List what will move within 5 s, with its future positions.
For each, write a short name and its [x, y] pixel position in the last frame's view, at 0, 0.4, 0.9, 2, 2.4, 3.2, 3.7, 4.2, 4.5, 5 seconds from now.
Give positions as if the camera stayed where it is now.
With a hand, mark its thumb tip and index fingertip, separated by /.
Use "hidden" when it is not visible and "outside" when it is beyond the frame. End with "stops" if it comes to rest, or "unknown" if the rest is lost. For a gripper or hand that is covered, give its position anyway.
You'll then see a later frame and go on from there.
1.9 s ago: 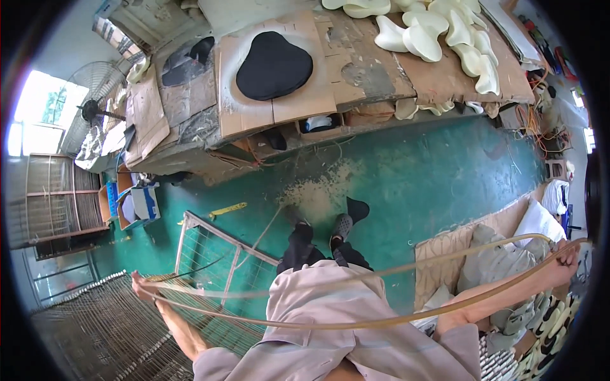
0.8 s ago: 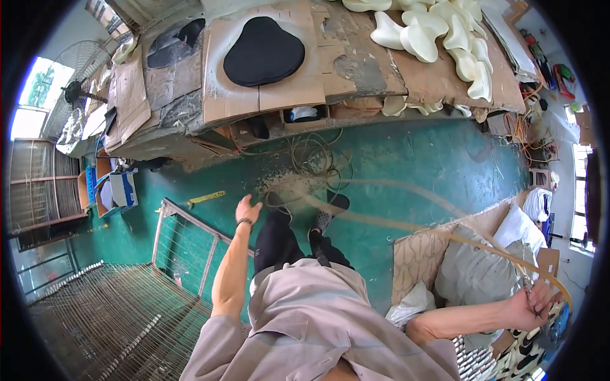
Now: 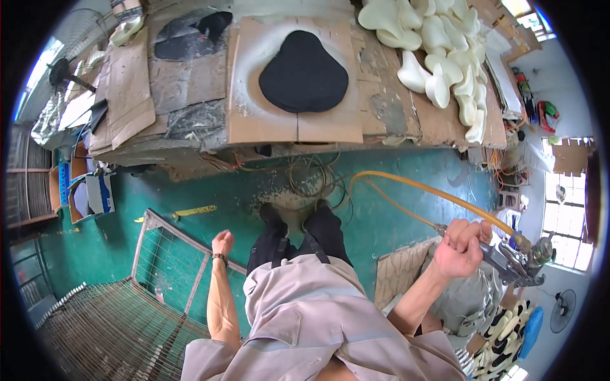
metal spray gun with green nozzle: [515, 263] [509, 260] [532, 234] [484, 172] [578, 181] [413, 209] [395, 184] [378, 190] [384, 183] [383, 183]
yellow spray hoses: [419, 187] [409, 176] [406, 174] [361, 162] [421, 114] [391, 153] [367, 182] [364, 174] [362, 169] hidden
left hand: [229, 232]/[229, 231] [230, 245]/[231, 244] [240, 266]/[240, 265] [234, 248]/[235, 246] [236, 261]/[238, 259] [232, 221]/[230, 221] [281, 190]/[283, 190] [295, 207]/[291, 205] [291, 199]/[287, 198] [258, 213]/[251, 216]
right hand: [477, 244]/[485, 219] [460, 236]/[460, 208] [487, 216]/[490, 184] [445, 173]/[438, 181] [584, 192]/[575, 202] [406, 216]/[412, 203] [390, 200]/[403, 168] [379, 206]/[389, 174] [383, 200]/[393, 168] [385, 198]/[393, 163]

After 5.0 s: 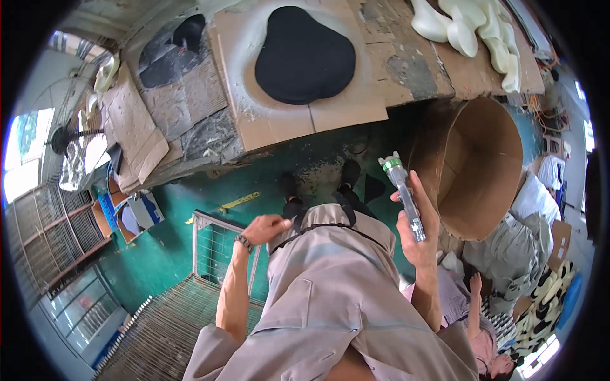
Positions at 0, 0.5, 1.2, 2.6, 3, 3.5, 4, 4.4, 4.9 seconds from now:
metal spray gun with green nozzle: [404, 196] [358, 201] [381, 188] [399, 257] [413, 255] [415, 256] [428, 200] [429, 240] [440, 243]
yellow spray hoses: hidden hidden hidden hidden [379, 226] [386, 207] [393, 189] [396, 201] [399, 216]
left hand: [289, 221]/[283, 222] [277, 223]/[274, 226] [285, 248]/[281, 252] [270, 232]/[270, 233] [268, 224]/[269, 225] [273, 225]/[272, 225] [273, 226]/[273, 226] [274, 225]/[273, 225] [274, 220]/[274, 220]
right hand: [408, 211]/[414, 172] [366, 222]/[362, 181] [393, 202]/[384, 166] [389, 266]/[408, 233] [403, 264]/[423, 231] [406, 266]/[421, 234] [417, 212]/[434, 175] [420, 249]/[434, 217] [430, 253]/[446, 218]

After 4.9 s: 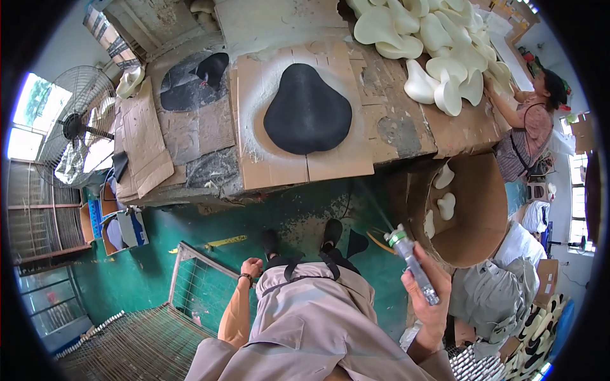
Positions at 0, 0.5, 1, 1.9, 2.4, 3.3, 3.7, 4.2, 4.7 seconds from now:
metal spray gun with green nozzle: [413, 265] [424, 264] [441, 244] [401, 182] [389, 204] [206, 253] [169, 272] [176, 271] [182, 275]
yellow spray hoses: [377, 243] hidden hidden [364, 149] [349, 199] [212, 267] [176, 279] hidden hidden
black saddle cover: [307, 112] [307, 112] [307, 112] [308, 110] [273, 55] [191, 287] [166, 283] [159, 289] [181, 298]
left hand: [262, 260]/[261, 260] [268, 252]/[268, 252] [277, 158]/[272, 154] [289, 137]/[280, 137] [238, 67]/[239, 61] [191, 299]/[190, 296] [170, 292]/[170, 289] [161, 299]/[161, 297] [214, 292]/[213, 294]
right hand: [404, 274]/[417, 243] [416, 275]/[426, 246] [433, 258]/[439, 229] [391, 191]/[404, 165] [376, 216]/[383, 186] [211, 262]/[201, 246] [170, 279]/[171, 265] [175, 275]/[176, 265] [180, 275]/[181, 270]

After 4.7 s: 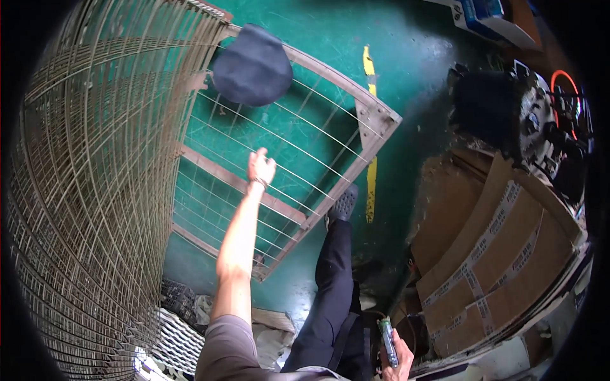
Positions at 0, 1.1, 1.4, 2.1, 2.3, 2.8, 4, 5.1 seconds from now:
metal spray gun with green nozzle: [389, 343] outside outside outside outside outside outside outside
left hand: [272, 160]/[264, 149] [316, 281]/[318, 275] [350, 309]/[355, 302] [353, 332]/[354, 323] [325, 335]/[331, 325] [403, 346]/[405, 338] [435, 364]/[444, 360] [409, 362]/[416, 360]
right hand: [391, 351]/[395, 329] outside outside outside outside outside outside outside

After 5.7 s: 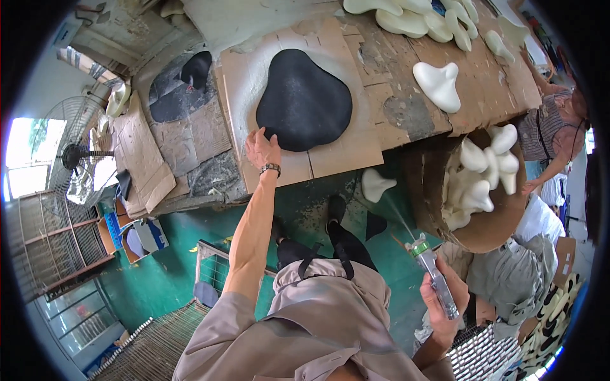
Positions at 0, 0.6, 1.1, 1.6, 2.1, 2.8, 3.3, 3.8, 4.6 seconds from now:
metal spray gun with green nozzle: [434, 278] [436, 266] [400, 256] [262, 281] [194, 306] [198, 293] [195, 298] [239, 278] [381, 284]
yellow spray hoses: hidden hidden hidden [254, 284] [204, 309] [210, 298] [207, 305] [251, 296] hidden
black saddle cover: [303, 103] [309, 102] [226, 80] [190, 274] [214, 304] [225, 311] [226, 304] stops
left hand: [272, 138]/[264, 129] [290, 124]/[285, 123] [203, 109]/[205, 85] [197, 288]/[189, 277] [224, 313]/[223, 310] [228, 319]/[228, 318] [248, 259]/[249, 257] [254, 276]/[257, 274] [228, 232]/[228, 230]
right hand: [418, 292]/[433, 260] [426, 274]/[441, 245] [393, 268]/[396, 235] [267, 292]/[254, 269] [194, 312]/[197, 296] [199, 298]/[199, 288] [197, 304]/[197, 293] [244, 288]/[236, 271] [375, 292]/[389, 265]

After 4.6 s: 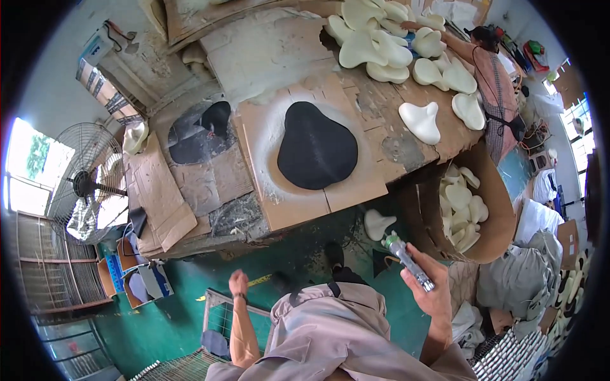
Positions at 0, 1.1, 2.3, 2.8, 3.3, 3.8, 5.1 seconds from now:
metal spray gun with green nozzle: [408, 262] [422, 213] [413, 246] [417, 205] [429, 241] [445, 243] [397, 248]
yellow spray hoses: hidden [395, 252] hidden [397, 210] hidden hidden hidden
black saddle cover: [315, 149] [315, 149] [315, 149] [315, 149] [315, 149] [315, 149] [283, 121]
left hand: [246, 273]/[245, 271] [315, 183]/[308, 170] [278, 308]/[277, 303] [279, 293]/[276, 287] [282, 290]/[281, 284] [283, 199]/[282, 190] [243, 144]/[247, 127]
right hand: [404, 271]/[410, 244] [420, 235]/[421, 225] [413, 258]/[410, 228] [414, 215]/[416, 187] [430, 250]/[427, 221] [441, 258]/[442, 228] [396, 256]/[393, 236]

